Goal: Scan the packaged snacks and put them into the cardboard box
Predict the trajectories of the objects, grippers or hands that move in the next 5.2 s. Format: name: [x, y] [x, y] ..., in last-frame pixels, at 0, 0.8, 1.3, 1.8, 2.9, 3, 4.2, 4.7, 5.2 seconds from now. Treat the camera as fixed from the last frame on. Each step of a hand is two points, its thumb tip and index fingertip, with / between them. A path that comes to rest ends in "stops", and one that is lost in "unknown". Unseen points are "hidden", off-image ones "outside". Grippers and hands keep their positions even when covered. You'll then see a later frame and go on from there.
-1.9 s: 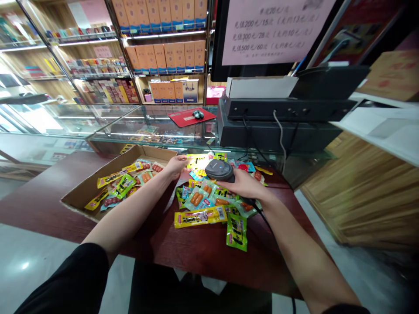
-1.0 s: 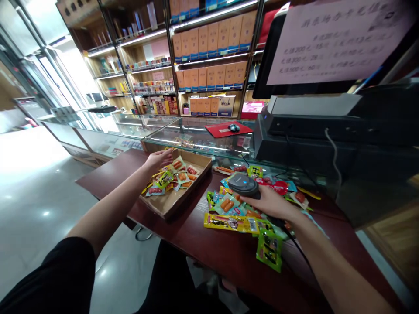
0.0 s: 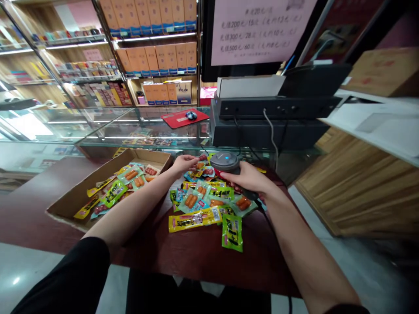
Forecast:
gray barcode scanner: [226, 162] [219, 165] [211, 173] [207, 176] [199, 183] [196, 184] [229, 161] [220, 167] [213, 172]
green snack packet: hidden [195, 169] [181, 166] [184, 167] [103, 195] stops
left hand: [201, 159]/[198, 161] [192, 170]/[193, 165] [179, 165]/[175, 163] [180, 168]/[177, 165] [110, 162]/[109, 164] [92, 163]/[93, 166] [200, 173]/[202, 168] [199, 174]/[206, 175] unknown
right hand: [220, 174]/[224, 176] [216, 179]/[217, 177] [210, 187]/[206, 175] [205, 191]/[201, 180] [197, 200]/[192, 188] [195, 200]/[190, 191] [224, 174]/[225, 175] [217, 180]/[217, 174] [210, 186]/[208, 176]

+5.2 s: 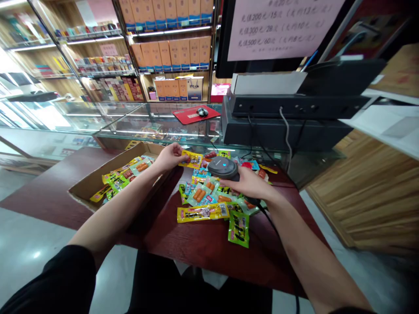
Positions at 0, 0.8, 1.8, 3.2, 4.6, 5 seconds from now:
gray barcode scanner: [223, 168] [218, 171] [212, 176] [243, 157] [228, 165] [228, 165]
yellow snack packet: hidden [186, 161] [145, 156] hidden hidden hidden
blue snack packet: hidden hidden hidden [215, 167] [198, 158] [199, 156]
right hand: [220, 182]/[218, 172] [214, 185]/[210, 173] [209, 191]/[205, 179] [235, 170]/[236, 172] [224, 178]/[221, 168] [224, 179]/[222, 170]

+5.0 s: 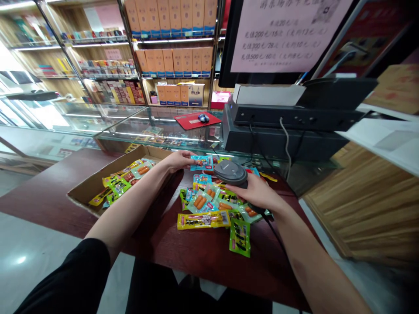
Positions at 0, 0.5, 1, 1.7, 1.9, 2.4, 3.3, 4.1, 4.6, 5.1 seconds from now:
gray barcode scanner: [230, 173] [214, 179] [226, 182] [239, 209] [236, 210] [234, 204] [221, 195] [219, 198] [195, 191] [234, 200]
blue snack packet: [202, 162] [134, 164] hidden hidden hidden hidden hidden hidden hidden hidden
green snack packet: hidden hidden hidden hidden hidden [200, 180] [207, 173] [202, 169] [114, 188] [114, 188]
left hand: [201, 164]/[197, 159] [134, 165]/[135, 161] [174, 171]/[176, 167] [190, 214]/[208, 202] [190, 210]/[207, 201] [200, 186]/[199, 181] [203, 181]/[203, 172] [199, 171]/[195, 167] [133, 153]/[133, 152] [197, 174]/[196, 170]
right hand: [227, 186]/[224, 177] [210, 193]/[208, 184] [218, 199]/[218, 188] [228, 226]/[229, 213] [225, 227]/[227, 218] [222, 220]/[224, 212] [211, 208]/[214, 197] [209, 212]/[213, 199] [187, 207]/[191, 196] [222, 216]/[226, 205]

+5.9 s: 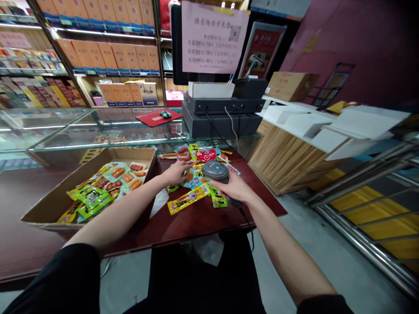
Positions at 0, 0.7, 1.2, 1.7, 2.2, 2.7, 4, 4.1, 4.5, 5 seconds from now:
gray barcode scanner: [215, 171] [218, 172] [213, 174] [208, 176] [202, 173] [173, 177] [209, 176] [209, 176] [210, 169] [203, 164]
green snack packet: hidden hidden [182, 170] [184, 166] [173, 155] [92, 197] stops
blue snack packet: hidden [177, 180] [177, 180] [177, 180] [177, 180] hidden [184, 179] [184, 179] [182, 158] [182, 156]
left hand: [187, 179]/[194, 167] [186, 168]/[185, 166] [181, 173]/[181, 166] [184, 167]/[181, 163] [171, 156]/[165, 153] [112, 163]/[110, 161] [181, 184]/[182, 178] [181, 184]/[180, 178] [184, 160]/[177, 156] [183, 158]/[176, 155]
right hand: [211, 182]/[211, 179] [213, 184]/[213, 178] [209, 186]/[209, 182] [205, 188]/[204, 182] [199, 187]/[198, 181] [171, 192]/[168, 183] [206, 188]/[206, 182] [206, 187]/[206, 181] [206, 182]/[207, 178] [198, 175]/[199, 172]

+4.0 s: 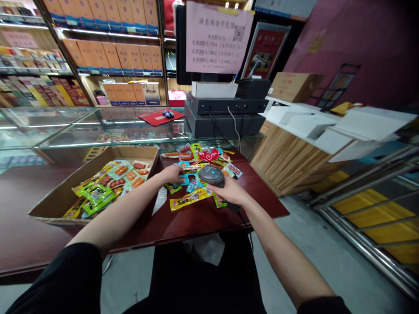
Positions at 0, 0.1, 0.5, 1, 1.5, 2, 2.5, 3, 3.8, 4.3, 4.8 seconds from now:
gray barcode scanner: [211, 175] [212, 175] [212, 169] [205, 163] [203, 162] [167, 164] [203, 161] [221, 173] [217, 172] [208, 168] [208, 166]
blue snack packet: [186, 178] [186, 178] [185, 157] [185, 155] [180, 151] [111, 174] hidden hidden hidden hidden hidden
blue snack packet: hidden hidden [193, 186] [193, 186] [193, 186] [193, 186] [193, 186] [195, 185] [187, 165] [187, 162] [188, 161]
left hand: [183, 183]/[184, 177] [183, 183]/[182, 177] [186, 159]/[179, 155] [185, 157]/[178, 154] [180, 150]/[172, 149] [111, 149]/[110, 152] [184, 158]/[180, 159] [199, 186]/[196, 180] [191, 166]/[190, 163] [189, 160]/[183, 157] [188, 163]/[182, 158]
right hand: [208, 187]/[208, 181] [208, 186]/[208, 180] [208, 181]/[209, 177] [201, 174]/[202, 171] [198, 174]/[199, 171] [163, 178]/[167, 176] [199, 174]/[199, 168] [218, 184]/[219, 181] [213, 182]/[215, 177] [205, 179]/[206, 176] [204, 177]/[206, 174]

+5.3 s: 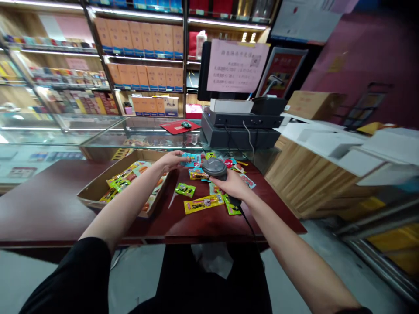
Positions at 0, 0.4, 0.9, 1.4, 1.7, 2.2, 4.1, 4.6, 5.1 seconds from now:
gray barcode scanner: [215, 168] [185, 168] [214, 167] [239, 174] [240, 175] [237, 176] [195, 167] [209, 168] [235, 174]
blue snack packet: [192, 160] [144, 178] hidden hidden hidden hidden hidden hidden hidden
green snack packet: hidden hidden hidden [221, 177] [220, 177] [217, 178] [150, 153] hidden hidden
left hand: [191, 161]/[185, 157] [135, 153]/[132, 155] [188, 159]/[183, 160] [218, 174]/[212, 174] [218, 179]/[212, 178] [217, 177]/[211, 176] [145, 149]/[141, 148] [169, 152]/[166, 150] [221, 170]/[217, 167]
right hand: [210, 179]/[210, 174] [182, 180]/[183, 175] [209, 178]/[209, 172] [235, 183]/[236, 182] [235, 184]/[236, 184] [233, 185]/[234, 182] [191, 178]/[193, 177] [205, 178]/[205, 170] [231, 183]/[231, 180]

